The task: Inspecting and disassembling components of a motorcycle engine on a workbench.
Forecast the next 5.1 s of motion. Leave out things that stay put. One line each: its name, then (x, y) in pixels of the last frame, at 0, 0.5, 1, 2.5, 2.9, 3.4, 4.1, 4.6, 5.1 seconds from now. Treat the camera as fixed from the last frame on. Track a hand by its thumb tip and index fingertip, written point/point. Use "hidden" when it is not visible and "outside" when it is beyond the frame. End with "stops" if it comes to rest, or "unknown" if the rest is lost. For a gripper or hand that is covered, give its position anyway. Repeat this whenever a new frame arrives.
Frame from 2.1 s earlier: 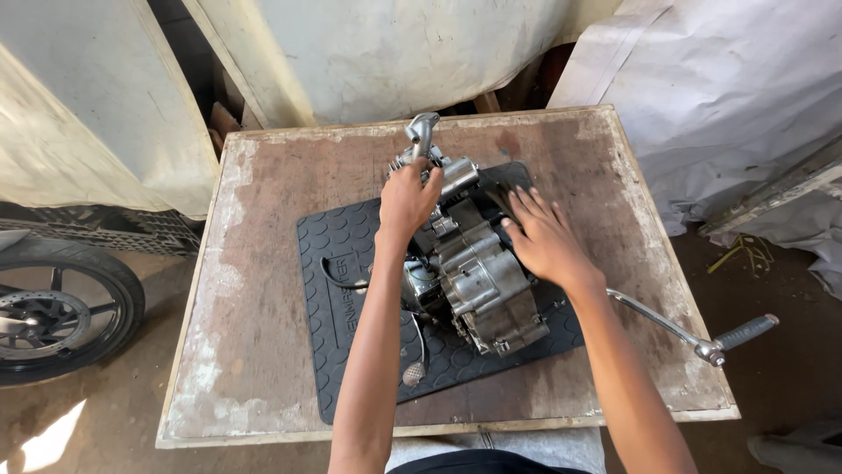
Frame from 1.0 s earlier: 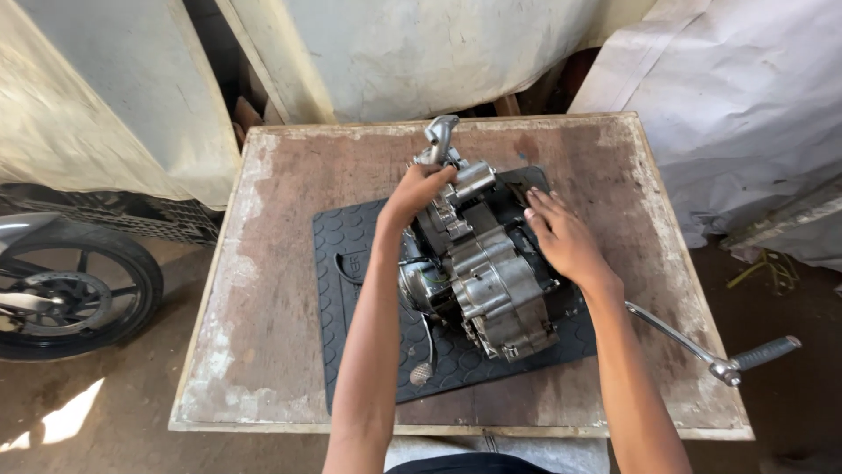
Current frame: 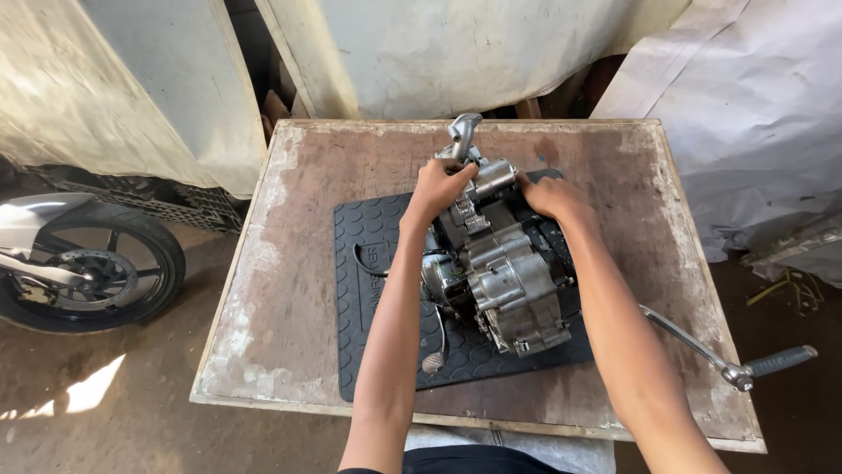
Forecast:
dark olive sandpaper sheet: (521, 187) (535, 202) (537, 196) (520, 190) (529, 193) (535, 188) (538, 164) (501, 169) (498, 166)
left hand: (477, 172)/(471, 178) (477, 172)/(471, 177) (477, 167)/(471, 172) (480, 171)/(469, 178) (484, 171)/(470, 177) (484, 170)/(471, 178) (472, 161)/(467, 160) (500, 179)/(490, 168) (485, 164)/(467, 139)
right hand: (523, 178)/(541, 194) (540, 232)/(541, 215) (539, 225)/(542, 210) (522, 192)/(516, 177) (540, 196)/(524, 180) (535, 190)/(522, 179) (562, 147)/(557, 149) (512, 190)/(517, 180) (524, 170)/(527, 157)

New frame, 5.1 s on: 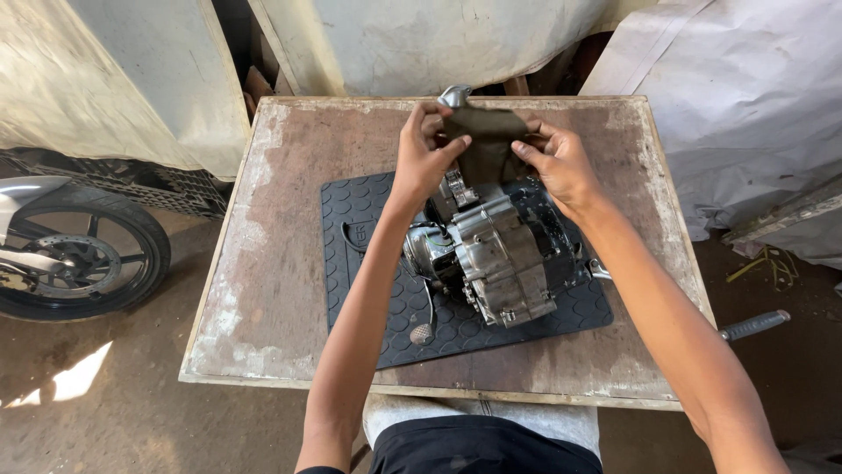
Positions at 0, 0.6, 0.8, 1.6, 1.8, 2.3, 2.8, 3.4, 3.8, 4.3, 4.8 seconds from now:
dark olive sandpaper sheet: (484, 138) (474, 136) (490, 134) (491, 135) (492, 136) (464, 133) (487, 146) (492, 157) (496, 154) (491, 158) (505, 165)
left hand: (471, 136)/(452, 110) (496, 162)/(478, 150) (503, 166)/(471, 146) (484, 169)/(475, 145) (488, 174)/(477, 136) (480, 172)/(476, 141) (494, 171)/(476, 139) (503, 176)/(482, 124) (500, 171)/(484, 130) (486, 195)/(478, 128) (488, 164)/(480, 124)
right hand: (511, 143)/(513, 129) (528, 155)/(533, 147) (528, 160)/(528, 166) (531, 145)/(531, 171) (524, 152)/(523, 165) (535, 147)/(529, 167) (536, 150)/(530, 170) (537, 151)/(528, 168) (536, 156)/(528, 168) (542, 151)/(535, 175) (538, 155)/(534, 176)

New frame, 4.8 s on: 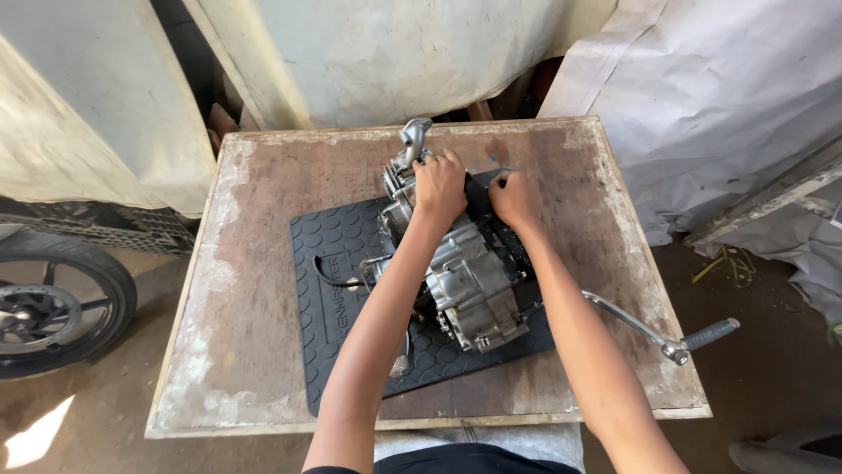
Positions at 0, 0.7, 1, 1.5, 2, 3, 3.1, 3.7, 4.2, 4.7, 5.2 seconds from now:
dark olive sandpaper sheet: (470, 188) (474, 175) (471, 177) (450, 139) (437, 180) (442, 172) (442, 173) (423, 187) (436, 175) (430, 180) (437, 174)
left hand: (453, 188)/(443, 151) (497, 182)/(468, 150) (472, 192)/(456, 151) (435, 118)/(446, 116) (441, 200)/(430, 171) (465, 193)/(429, 187) (468, 194)/(431, 191) (448, 210)/(420, 176) (452, 205)/(429, 175) (462, 215)/(442, 166) (461, 212)/(440, 175)

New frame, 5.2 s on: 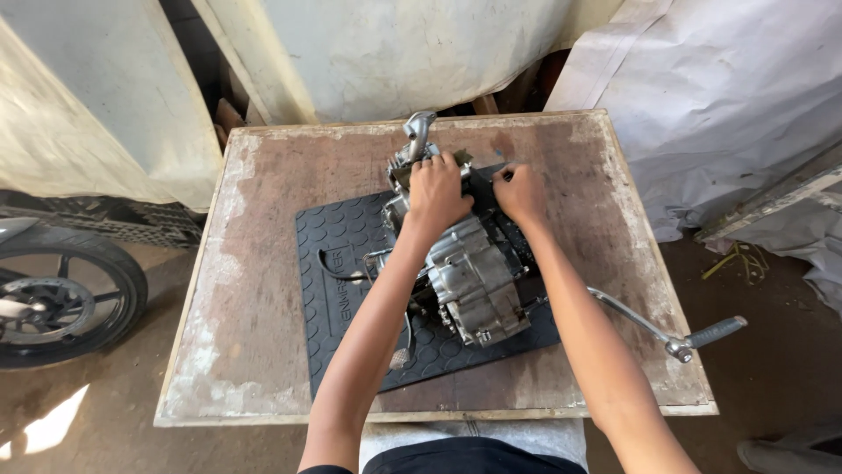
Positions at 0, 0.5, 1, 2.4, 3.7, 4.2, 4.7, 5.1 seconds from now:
dark olive sandpaper sheet: (441, 162) (454, 159) (451, 161) (461, 166) (473, 165) (471, 165) (482, 159) (480, 157)
left hand: (465, 201)/(444, 163) (480, 196)/(451, 151) (463, 193)/(451, 149) (454, 190)/(444, 154) (458, 185)/(454, 159) (473, 195)/(461, 151) (487, 193)/(461, 139) (483, 186)/(447, 135)

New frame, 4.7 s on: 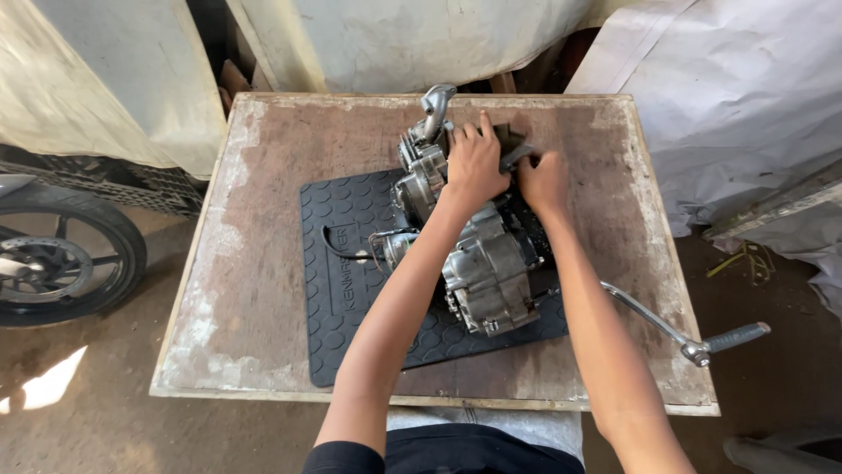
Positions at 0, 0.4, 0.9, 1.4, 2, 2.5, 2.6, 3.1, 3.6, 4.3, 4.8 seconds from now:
dark olive sandpaper sheet: (501, 140) (499, 137) (498, 149) (496, 149) (483, 152) (496, 140) (494, 147) (481, 157) (493, 137) (478, 143) (474, 137)
left hand: (503, 176)/(480, 116) (499, 168)/(465, 111) (519, 186)/(483, 125) (510, 157)/(473, 139) (507, 181)/(473, 139) (484, 165)/(474, 139) (489, 173)/(470, 140) (491, 197)/(467, 139) (533, 160)/(487, 111) (524, 194)/(500, 138) (511, 182)/(490, 125)
right hand: (527, 154)/(529, 178) (529, 153)/(532, 172) (533, 152)/(529, 175) (528, 152)/(525, 173) (534, 159)/(517, 165) stops

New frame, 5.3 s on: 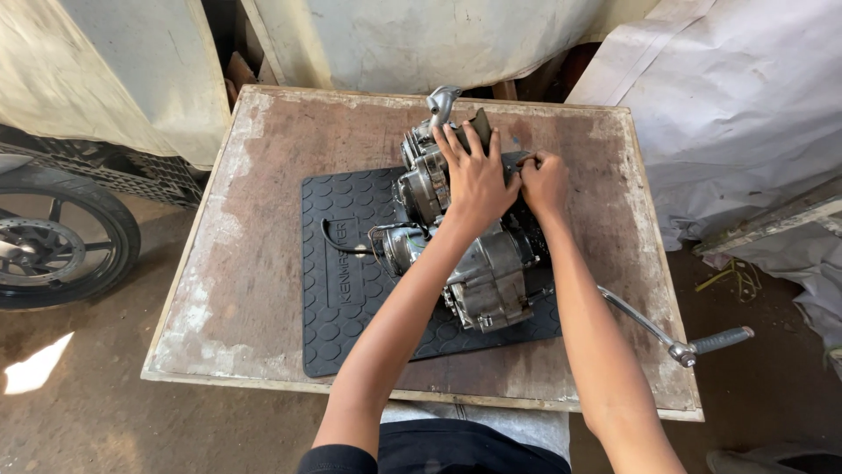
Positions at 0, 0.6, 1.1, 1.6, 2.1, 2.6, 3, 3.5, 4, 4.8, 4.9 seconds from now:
dark olive sandpaper sheet: (475, 136) (477, 139) (477, 136) (479, 143) (480, 136) (483, 141) (482, 149) (473, 150) (462, 158) (457, 152) (455, 155)
left hand: (515, 178)/(494, 131) (514, 187)/(495, 140) (507, 162)/(478, 114) (522, 197)/(490, 142) (510, 170)/(488, 119) (512, 184)/(482, 127) (475, 123)/(461, 107) (434, 124)/(431, 126) (430, 129)/(428, 138) (421, 130)/(421, 132) (424, 132)/(419, 135)
right hand: (533, 162)/(519, 168) (529, 163)/(518, 169) (532, 160)/(517, 168) (532, 163)/(518, 167) (533, 161)/(519, 167) (534, 161)/(519, 165) (534, 161)/(518, 167) (495, 128)/(485, 125) (458, 143)/(451, 137) (460, 180)/(449, 154) (462, 185)/(451, 161)

